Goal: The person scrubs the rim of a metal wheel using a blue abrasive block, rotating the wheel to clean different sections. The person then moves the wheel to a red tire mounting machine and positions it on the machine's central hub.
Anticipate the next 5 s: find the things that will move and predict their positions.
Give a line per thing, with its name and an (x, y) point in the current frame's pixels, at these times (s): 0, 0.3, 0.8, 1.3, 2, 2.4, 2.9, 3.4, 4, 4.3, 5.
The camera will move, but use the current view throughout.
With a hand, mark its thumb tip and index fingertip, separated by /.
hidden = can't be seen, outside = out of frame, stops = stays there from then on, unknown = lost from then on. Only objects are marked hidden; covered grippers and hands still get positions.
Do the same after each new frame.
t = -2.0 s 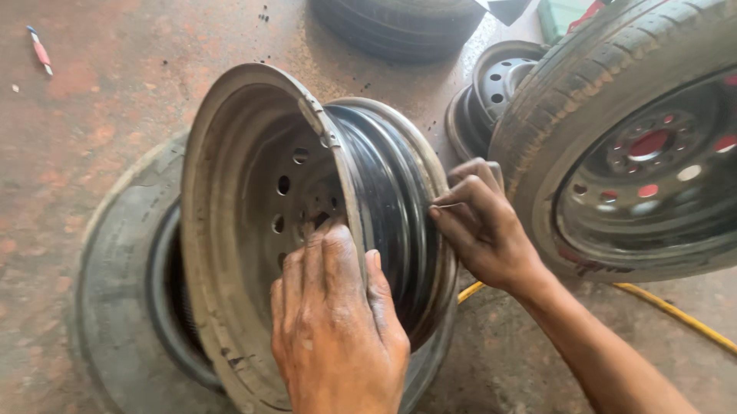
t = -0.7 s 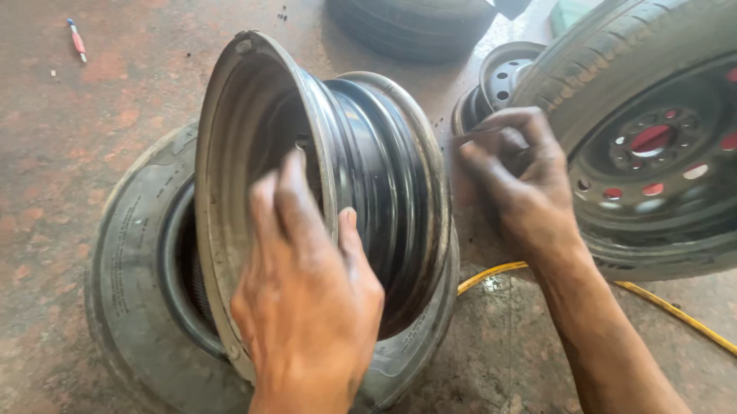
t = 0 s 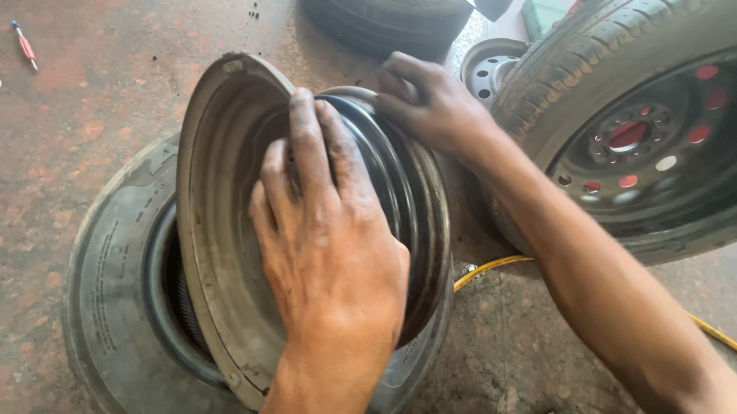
black steel wheel rim: (313, 224) (304, 213) (309, 225) (311, 232) (293, 218) (295, 221) (302, 229) (301, 223) (310, 211) (309, 220) (294, 212)
left hand: (348, 206)/(318, 108) (341, 213)/(314, 109) (350, 221)/(322, 123) (358, 227)/(332, 126) (353, 221)/(325, 122) (347, 220)/(319, 118) (353, 267)/(303, 223) (299, 209)/(291, 246) (335, 226)/(280, 112) (346, 221)/(285, 114) (331, 210)/(271, 121)
right hand: (379, 103)/(394, 86) (405, 130)/(417, 121) (371, 102)/(380, 84) (356, 105)/(376, 99) (402, 160)/(421, 150) (421, 214)/(441, 212) (427, 281)/(444, 281) (376, 124)/(387, 114) (420, 160)/(442, 162) (368, 87)/(387, 58) (389, 148)/(417, 149)

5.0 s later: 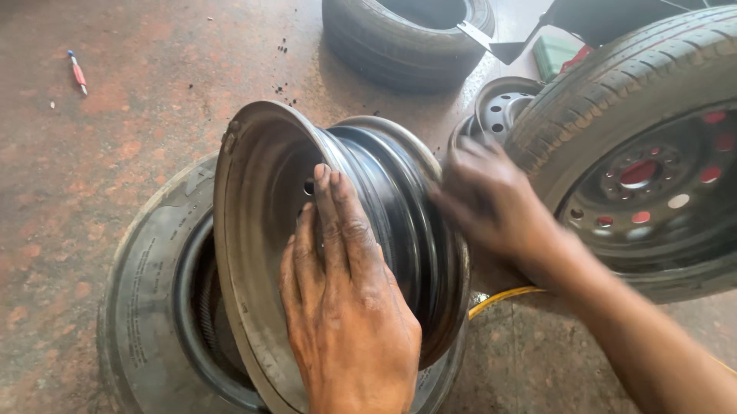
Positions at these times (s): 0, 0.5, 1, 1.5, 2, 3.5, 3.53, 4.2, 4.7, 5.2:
black steel wheel rim: (340, 253) (341, 260) (345, 253) (343, 243) (356, 242) (344, 243) (339, 243) (343, 246) (349, 255) (391, 249)
left hand: (371, 253)/(330, 175) (374, 262)/(333, 182) (379, 268)/(334, 182) (380, 263)/(337, 176) (383, 321)/(344, 268) (388, 259)/(345, 247) (386, 260)/(346, 249) (383, 268)/(348, 261) (373, 286)/(341, 279) (593, 314)/(516, 224)
right hand: (426, 194)/(452, 197) (384, 136)/(402, 131) (379, 130)/(398, 131) (412, 145)/(429, 140) (477, 203)/(488, 201) (452, 216)/(474, 206) (451, 221)/(473, 211) (406, 127)/(429, 123) (404, 53)/(406, 62) (585, 231)/(557, 219)

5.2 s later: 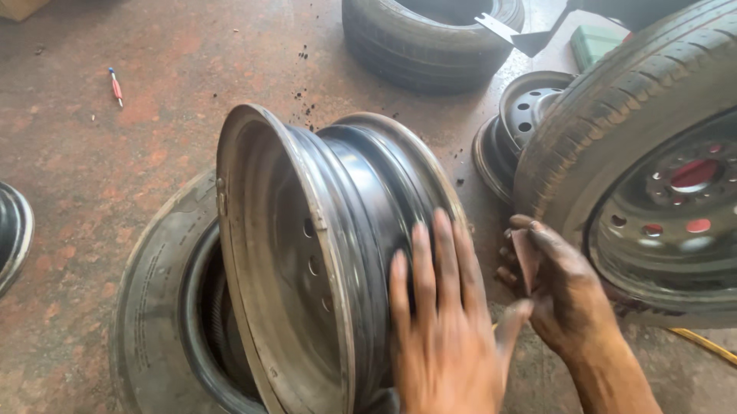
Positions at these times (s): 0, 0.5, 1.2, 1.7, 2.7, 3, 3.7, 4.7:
black steel wheel rim: (343, 255) (323, 259) (301, 259) (297, 268) (310, 263) (324, 266) (331, 247) (277, 293)
blue and brown abrasive pad: (525, 259) (483, 231) (426, 217) hidden hidden (549, 220) (539, 228) (429, 247)
left hand: (528, 307)/(451, 228) (491, 298)/(443, 235) (340, 251)/(305, 161) (345, 247)/(300, 164) (362, 246)/(321, 158) (409, 266)/(396, 210) (490, 219)/(431, 171) (357, 248)/(323, 201)
right hand: (538, 231)/(515, 220) (483, 229)/(484, 205) (419, 216)/(431, 210) (416, 191)/(423, 177) (401, 147)/(415, 139) (561, 194)/(550, 195) (541, 222)/(536, 208) (407, 238)/(425, 237)

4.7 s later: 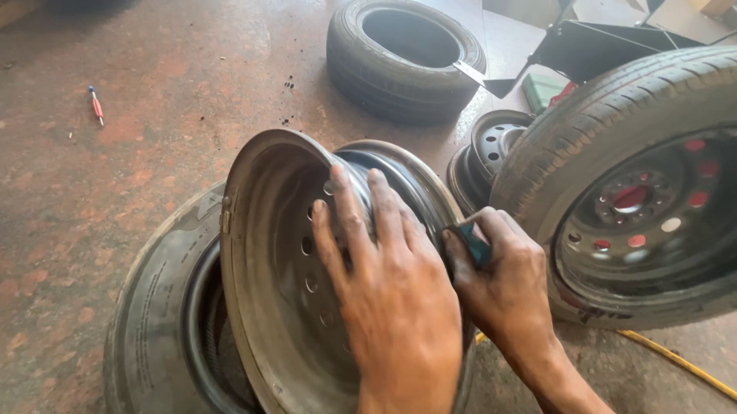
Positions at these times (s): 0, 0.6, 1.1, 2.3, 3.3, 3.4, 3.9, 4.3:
black steel wheel rim: (346, 276) (347, 271) (346, 270) (342, 258) (362, 236) (348, 228) (328, 252) (320, 255)
blue and brown abrasive pad: (472, 240) (411, 152) (416, 147) (448, 160) (490, 167) (499, 233) hidden hidden
left hand: (423, 236)/(388, 192) (407, 241)/(382, 192) (417, 256)/(397, 202) (395, 265)/(393, 192) (395, 313)/(349, 276) (386, 328)/(340, 321) (354, 210)/(327, 219) (341, 257)/(309, 159)
right hand: (451, 232)/(467, 232) (415, 162)/(425, 151) (404, 152)/(415, 142) (433, 169)/(463, 171) (461, 167)/(472, 160) (469, 222)/(482, 219) (408, 144)/(430, 146) (407, 162)/(424, 159)

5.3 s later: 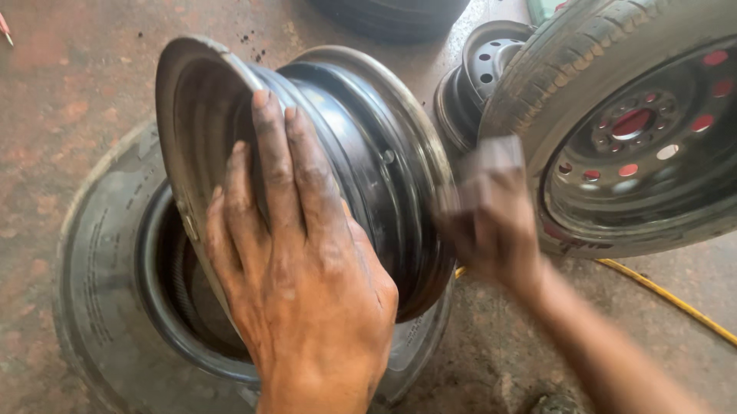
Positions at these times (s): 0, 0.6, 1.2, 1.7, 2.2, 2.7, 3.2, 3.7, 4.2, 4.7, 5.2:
black steel wheel rim: (305, 195) (342, 225) (107, 298) (214, 304) (262, 283) (255, 280) (259, 271) (255, 277) (263, 294) (275, 264) (254, 361)
blue and brown abrasive pad: hidden (476, 334) (381, 219) (451, 264) (301, 241) (273, 197) (324, 284) (294, 215) (491, 258) (418, 265) (448, 104)
left hand: (337, 217)/(286, 107) (343, 234)/(269, 147) outside (88, 349)/outside (262, 280)/(152, 200) (263, 282)/(166, 204) (266, 282)/(166, 201) (266, 284)/(174, 206) (219, 192)/(93, 72) (353, 218)/(300, 137) (289, 315)/(97, 322)
right hand: (430, 198)/(447, 189) (441, 304)/(459, 301) (372, 225)/(364, 222) (411, 260)/(418, 228) (337, 258)/(318, 205) (305, 213)/(281, 159) (339, 291)/(305, 238) (315, 238)/(286, 196) (473, 271)/(449, 274) (416, 272)/(390, 250) (399, 162)/(440, 124)

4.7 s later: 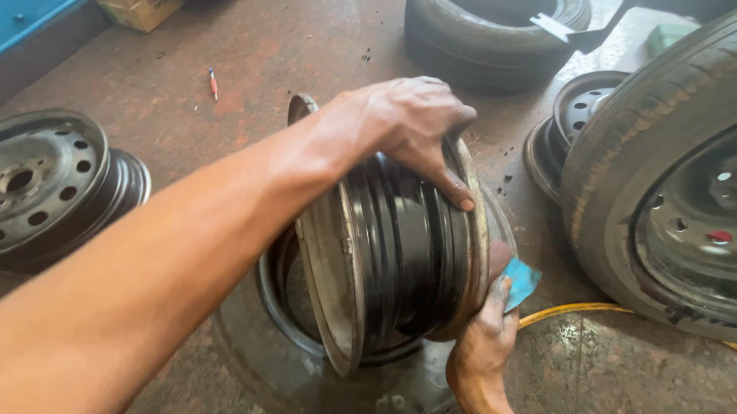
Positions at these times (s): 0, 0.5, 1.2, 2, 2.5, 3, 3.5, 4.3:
black steel wheel rim: (389, 236) (360, 289) (353, 267) (399, 254) (424, 241) (427, 241) (413, 248) (432, 254)
blue and brown abrasive pad: (511, 274) (567, 131) (542, 233) (460, 86) (542, 187) (515, 277) (511, 277) hidden
left hand: (453, 209)/(429, 145) (389, 245)/(295, 220) (432, 209)/(361, 223) (374, 226)/(364, 248) (429, 162)/(365, 104) (430, 161)/(411, 125) (417, 197)/(406, 141) (426, 169)/(404, 144)
right hand: (506, 277)/(488, 256) (511, 177)/(554, 147) (534, 225)/(487, 201) (474, 92)/(450, 103) (527, 200)/(541, 194) (519, 265)/(542, 263) (501, 242)/(530, 245) (582, 187)/(555, 185)

